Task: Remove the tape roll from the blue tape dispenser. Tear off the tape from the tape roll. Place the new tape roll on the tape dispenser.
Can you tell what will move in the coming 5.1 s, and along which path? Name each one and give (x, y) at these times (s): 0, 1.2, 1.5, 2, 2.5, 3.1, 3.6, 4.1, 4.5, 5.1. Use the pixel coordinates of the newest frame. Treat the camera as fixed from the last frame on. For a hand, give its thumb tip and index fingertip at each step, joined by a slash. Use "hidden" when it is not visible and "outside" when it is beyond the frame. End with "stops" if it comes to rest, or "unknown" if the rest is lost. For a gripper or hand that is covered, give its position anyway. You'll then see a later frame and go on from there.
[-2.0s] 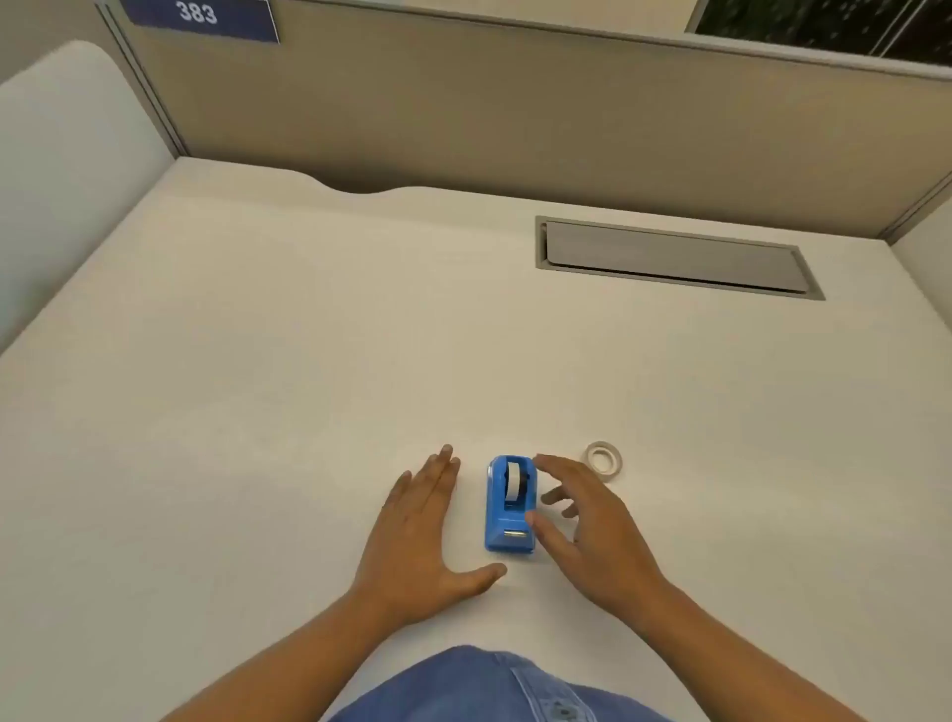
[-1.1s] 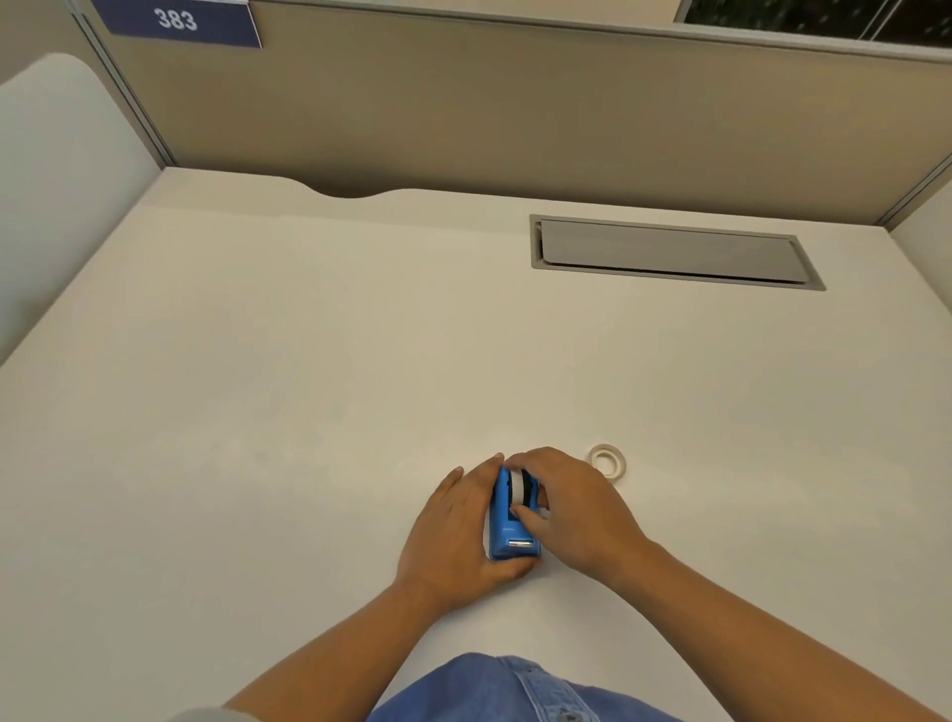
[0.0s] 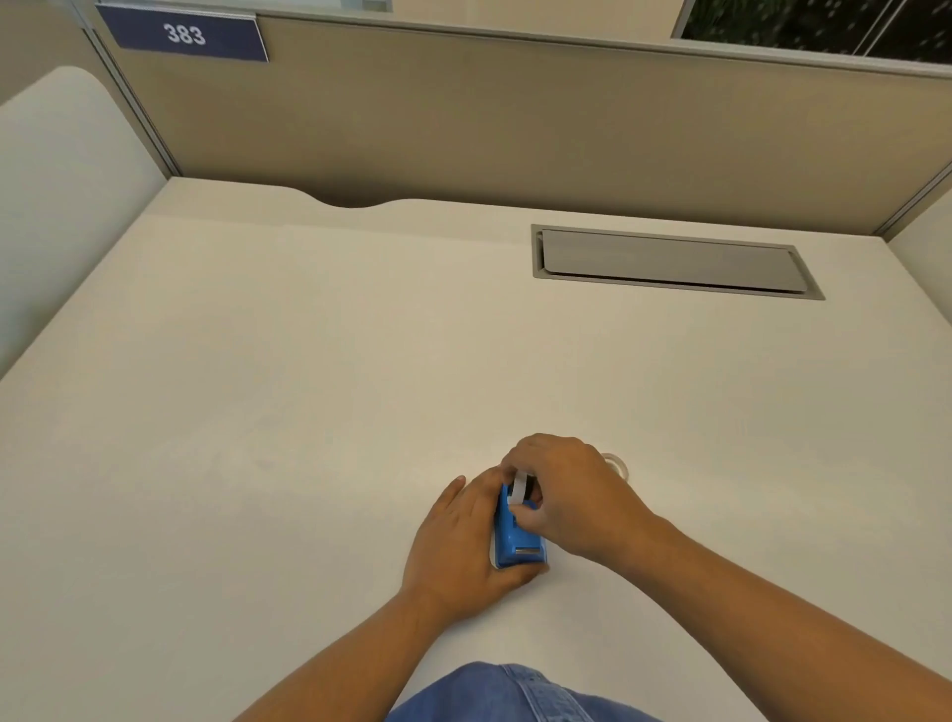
blue tape dispenser: (518, 530) (534, 520) stops
thin white tape roll: (519, 487) (562, 568) (584, 584) (594, 581) (597, 560) (615, 560) (619, 505) (589, 515) stops
black dispenser spindle: (530, 487) (576, 570) (597, 585) (610, 581) (570, 552) (582, 552) (558, 516) (546, 488) (544, 484) (536, 484)
left hand: (550, 556)/(516, 472) (589, 603)/(569, 541) (618, 630)/(586, 547) (625, 629)/(589, 534) (605, 592)/(561, 533) (611, 585)/(584, 531) (562, 537)/(556, 495) (548, 502)/(540, 475) (548, 496)/(538, 471) (529, 504)/(534, 472)
right hand: (517, 498)/(505, 483) (579, 596)/(573, 547) (600, 612)/(598, 571) (615, 609)/(615, 566) (593, 589)/(583, 546) (597, 594)/(632, 557) (607, 526)/(614, 485) (576, 535)/(586, 494) (575, 537)/(586, 499) (599, 486)/(604, 445)

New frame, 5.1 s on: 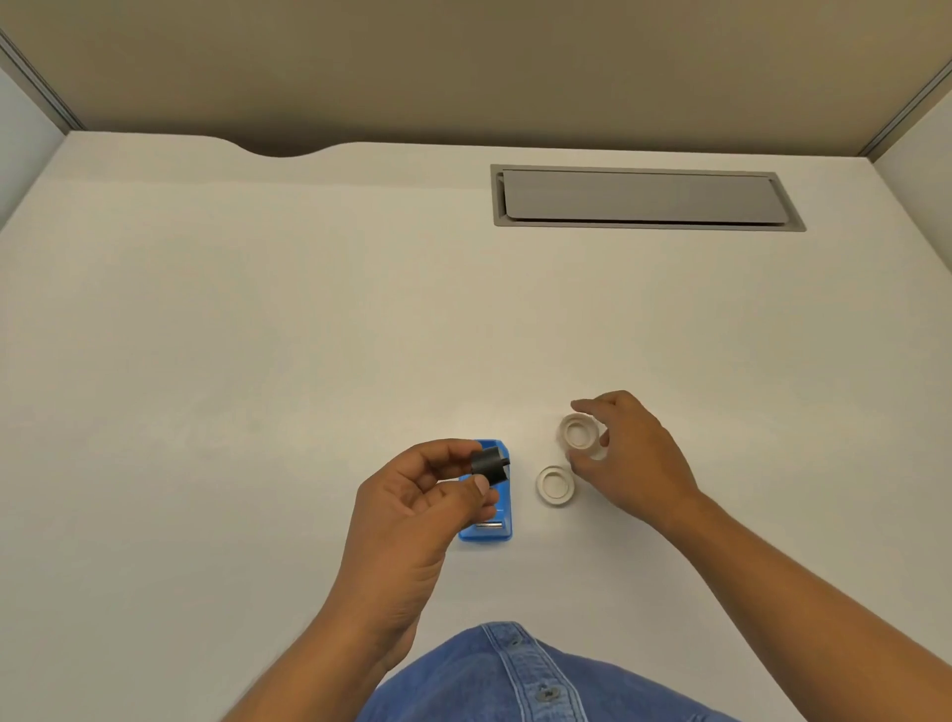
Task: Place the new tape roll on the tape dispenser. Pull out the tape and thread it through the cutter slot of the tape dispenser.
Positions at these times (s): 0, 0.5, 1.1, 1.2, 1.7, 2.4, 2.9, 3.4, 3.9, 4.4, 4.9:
glossy clear tape roll: (579, 433) (589, 425) (582, 520) (565, 533) (525, 556) (508, 528) (490, 489) (484, 464) (488, 463) stops
black dispenser spindle: (488, 466) (483, 466) (507, 510) (514, 519) (508, 533) (495, 521) (482, 486) (476, 465) stops
left hand: (481, 489)/(485, 453) (483, 493)/(479, 451) (514, 550)/(504, 489) (518, 553)/(509, 503) (517, 573)/(516, 521) (482, 532)/(498, 501) (474, 482)/(480, 480) (467, 459)/(471, 452) (464, 483)/(458, 438) (492, 525)/(468, 443) (498, 521)/(476, 441)
right hand: (568, 451)/(573, 406) (577, 439)/(585, 402) (574, 550)/(587, 478) (558, 571)/(571, 493) (519, 589)/(524, 508) (529, 531)/(521, 519) (506, 487)/(500, 486) (503, 464)/(496, 459) (498, 496)/(494, 434) (485, 485)/(480, 434) (483, 493)/(486, 442)

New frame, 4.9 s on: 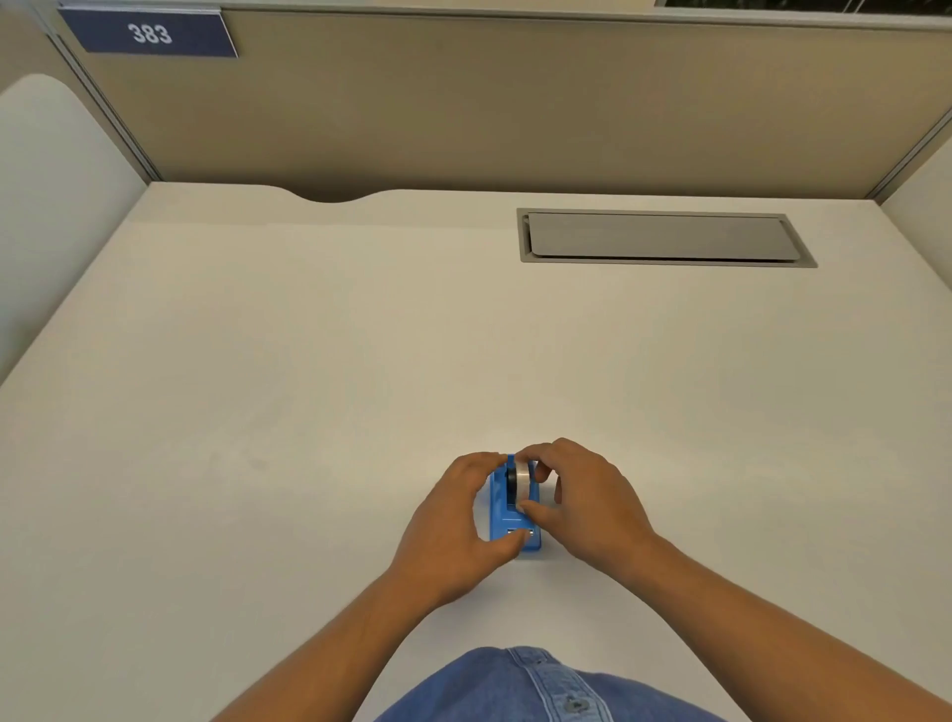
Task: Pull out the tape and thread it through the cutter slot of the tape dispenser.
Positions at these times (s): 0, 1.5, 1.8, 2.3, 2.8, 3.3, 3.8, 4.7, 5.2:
left hand: (530, 528)/(508, 453) (515, 492)/(508, 452) (509, 477)/(503, 438) (520, 488)/(503, 440) (507, 472)/(512, 451) (510, 456)/(521, 457) (511, 451)/(509, 460) (518, 543)/(507, 450) (518, 543)/(506, 449)
right hand: (514, 503)/(517, 455) (515, 489)/(516, 455) (518, 501)/(516, 464) (516, 502)/(520, 454) (516, 495)/(511, 463) (518, 493)/(507, 461) (518, 490)/(510, 462) (527, 476)/(524, 487) (535, 525)/(530, 531)

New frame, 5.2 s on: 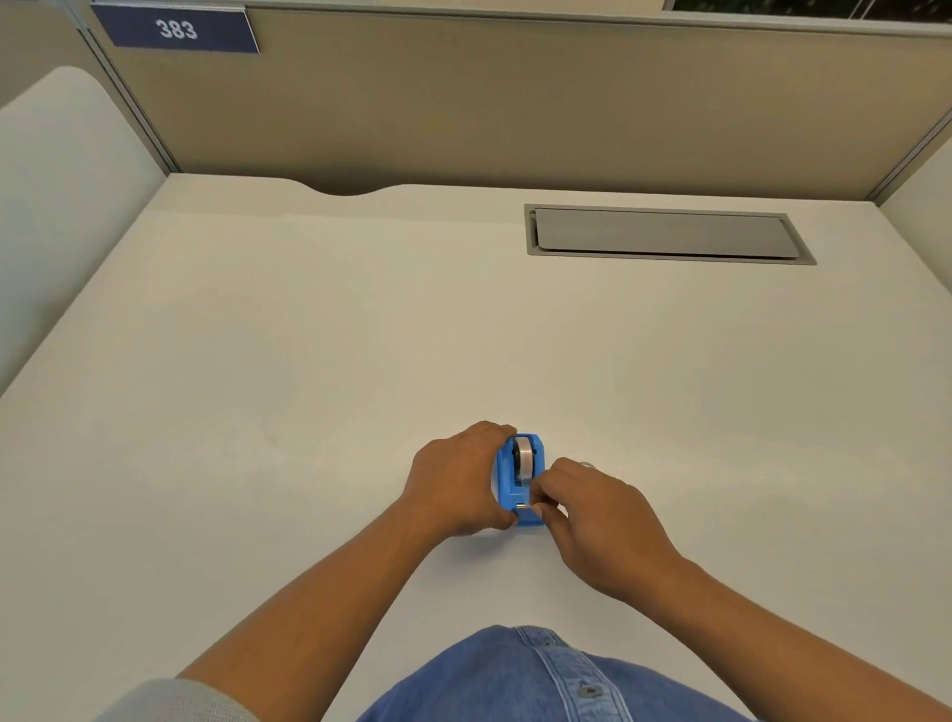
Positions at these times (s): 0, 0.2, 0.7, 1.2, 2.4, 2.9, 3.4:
left hand: (522, 516)/(512, 429) (526, 517)/(511, 427) (527, 516)/(509, 425) (528, 518)/(507, 423) (523, 514)/(510, 421) (534, 514)/(512, 419) (542, 507)/(513, 419)
right hand: (539, 496)/(535, 503) (531, 519)/(526, 516) (536, 535)/(544, 534) (541, 536)/(547, 534) (522, 514)/(546, 514) (532, 521)/(550, 520) (531, 518)/(547, 518)

